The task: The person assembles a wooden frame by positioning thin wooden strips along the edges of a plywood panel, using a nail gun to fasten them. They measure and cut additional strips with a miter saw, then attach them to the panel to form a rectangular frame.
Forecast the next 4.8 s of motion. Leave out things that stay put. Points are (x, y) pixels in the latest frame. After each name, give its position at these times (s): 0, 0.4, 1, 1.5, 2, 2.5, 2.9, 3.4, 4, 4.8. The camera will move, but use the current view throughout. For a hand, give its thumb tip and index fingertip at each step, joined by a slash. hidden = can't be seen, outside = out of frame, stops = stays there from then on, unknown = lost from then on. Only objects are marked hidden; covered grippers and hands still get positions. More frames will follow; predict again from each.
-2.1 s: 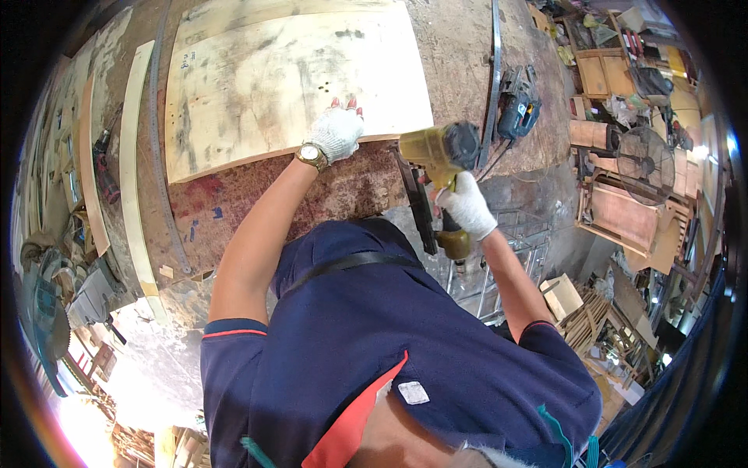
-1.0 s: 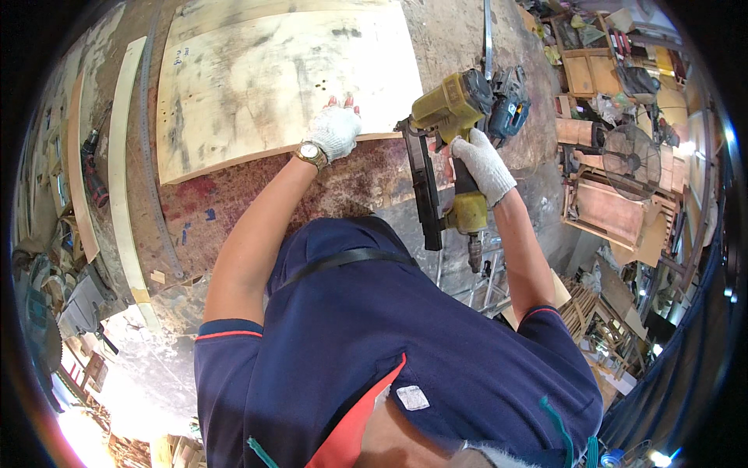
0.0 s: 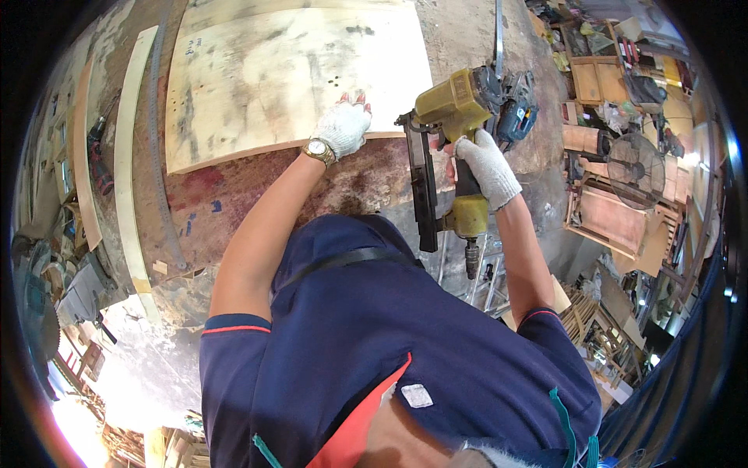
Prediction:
yellow nail gun: (458, 140) (438, 141) (425, 140) (396, 143) (378, 145) (371, 145) (361, 140) (342, 149) (324, 151) (280, 160)
plywood panel: (298, 73) (298, 73) (298, 73) (298, 73) (298, 73) (298, 73) (288, 66) (288, 70) (273, 71) (251, 77)
left hand: (354, 135)/(363, 108) (318, 137)/(328, 108) (317, 133)/(331, 110) (254, 145)/(265, 115) (259, 144)/(270, 114) (261, 155)/(259, 114) (183, 168)/(171, 140) (191, 168)/(189, 147) (193, 170)/(188, 145) (193, 173)/(195, 144)
right hand: (453, 142)/(450, 142) (431, 141)/(429, 143) (415, 135)/(413, 138) (386, 151)/(385, 139) (366, 149)/(364, 140) (356, 144)/(358, 136) (337, 137)/(347, 133) (329, 153)/(332, 142) (309, 160)/(317, 149) (266, 173)/(272, 160)

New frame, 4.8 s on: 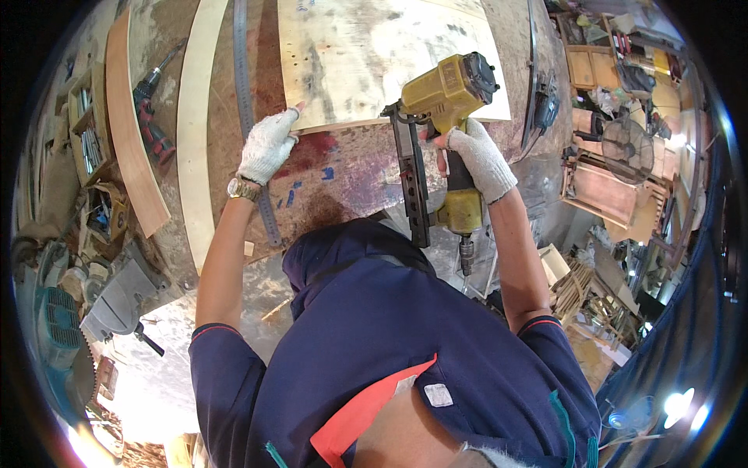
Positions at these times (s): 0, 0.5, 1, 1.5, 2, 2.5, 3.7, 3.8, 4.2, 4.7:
yellow nail gun: (450, 131) (434, 129) (426, 130) (412, 126) (404, 127) (397, 126) (366, 123) (364, 125) (408, 143) (479, 184)
left hand: (293, 137)/(301, 105) (294, 136)/(302, 109) (293, 139)/(300, 119) (292, 139)/(301, 117) (293, 138)/(301, 114) (292, 133)/(300, 108) (316, 81)/(278, 62) (315, 81)/(277, 62) (311, 82)/(276, 65) (283, 83)/(246, 63)
right hand: (441, 140)/(433, 129) (423, 142)/(416, 127) (413, 144)/(406, 126) (401, 140)/(391, 126) (395, 144)/(384, 131) (382, 148)/(373, 127) (358, 144)/(350, 140) (355, 146)/(347, 139) (399, 162)/(391, 144) (472, 194)/(473, 177)

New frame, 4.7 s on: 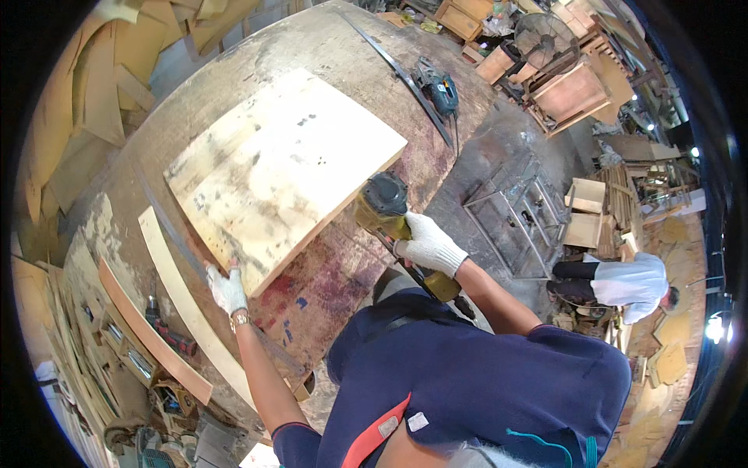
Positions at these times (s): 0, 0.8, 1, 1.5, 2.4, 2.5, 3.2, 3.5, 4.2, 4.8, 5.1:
yellow nail gun: (400, 232) (445, 144) (430, 133) (398, 118) (396, 105) stops
plywood panel: (280, 170) (280, 170) (280, 170) (280, 170) (276, 166) (275, 168) (296, 189) (312, 212) (293, 226) (246, 198) (261, 152)
left hand: (235, 259)/(204, 261) (282, 214)/(255, 214) (281, 217)/(255, 216) (285, 222)/(260, 220) (289, 209)/(264, 211) (267, 216)/(244, 224) (266, 291)/(257, 308) (278, 321)/(280, 336) (227, 319)/(234, 316) (233, 313)/(236, 297) (289, 215)/(296, 208)
right hand: (399, 245)/(394, 229) (444, 157)/(439, 139) (429, 147)/(427, 130) (389, 130)/(390, 108) (380, 144)/(386, 139) (380, 143)/(386, 139) (403, 153)/(403, 152) (417, 166)/(419, 172) (388, 155)/(391, 155) (280, 103)/(282, 95) (378, 136)/(380, 127)

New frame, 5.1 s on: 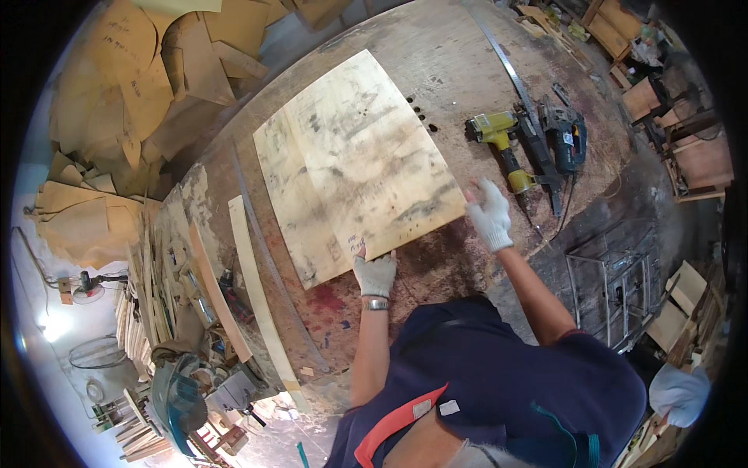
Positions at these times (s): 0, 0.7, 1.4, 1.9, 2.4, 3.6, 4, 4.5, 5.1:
long pale wooden strip with taped end: (257, 304) (257, 304) (260, 320) (260, 322) (293, 330) (381, 305) (375, 306) (375, 308) (375, 319)
left hand: (359, 245)/(371, 236) (331, 289)/(331, 290) (284, 326)/(265, 335) (281, 320)/(260, 323) (301, 327)/(297, 320) (329, 338)/(326, 323) (327, 338)/(325, 324) (328, 337)/(327, 323) (350, 345)/(345, 330)
right hand: (467, 194)/(474, 181) (438, 281)/(447, 280) (433, 262)/(448, 274) (432, 263)/(448, 273) (431, 267)/(443, 277) (474, 231)/(472, 232) (473, 204)/(476, 199) (478, 203)/(481, 198) (469, 199)/(463, 209)

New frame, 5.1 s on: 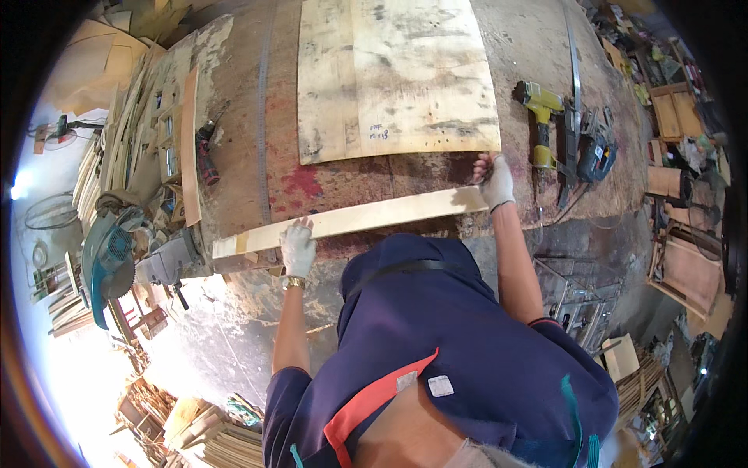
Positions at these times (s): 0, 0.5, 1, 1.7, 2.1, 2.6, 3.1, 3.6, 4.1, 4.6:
plywood panel: (395, 73) (395, 60) (427, 14) (337, 126) (339, 134) (356, 117) (356, 117) (358, 119) (373, 132) (363, 166)
long pale wooden strip with taped end: (351, 219) (347, 226) (347, 226) (347, 226) (347, 226) (359, 224) (358, 221) (345, 226) (345, 256) (358, 313)
left hand: (309, 242)/(310, 223) (358, 172)/(334, 143) (300, 120)/(304, 88) (294, 213)/(289, 205) (272, 221)/(255, 208) (248, 145)/(233, 129) (301, 216)/(290, 214) (266, 194)/(252, 191) (314, 218)/(304, 215) (305, 263)/(291, 259)
right hand: (491, 149)/(481, 155) (482, 123)/(480, 119) (448, 84)/(459, 71) (442, 98)/(461, 87) (474, 140)/(482, 152) (477, 211)/(490, 190) (446, 216)/(458, 181) (447, 203)/(464, 187) (483, 263)/(485, 246) (490, 289)/(485, 271)

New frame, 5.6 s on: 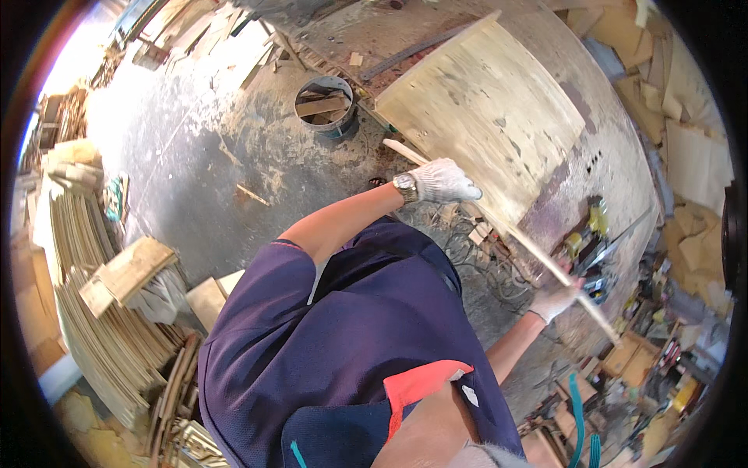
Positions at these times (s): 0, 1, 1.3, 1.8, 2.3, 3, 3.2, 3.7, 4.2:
long pale wooden strip with taped end: (508, 228) (459, 191) (450, 179) (444, 174) (444, 161) (524, 220) (524, 223) (487, 196) (519, 218)
left hand: (461, 196)/(466, 192) (452, 166)/(452, 165) (449, 159)/(453, 160) (451, 159)/(453, 161) (446, 163)/(448, 164) (470, 195)/(485, 196) (467, 195)/(480, 196) (477, 200)/(484, 198) (465, 195)/(476, 196)
right hand: (582, 288)/(572, 266) (542, 251)/(520, 243) (539, 245)/(516, 239) (538, 242)/(518, 240) (533, 250)/(514, 248) (519, 237)/(501, 235) (515, 236)/(499, 233) (524, 237)/(508, 234) (513, 244)/(496, 238)

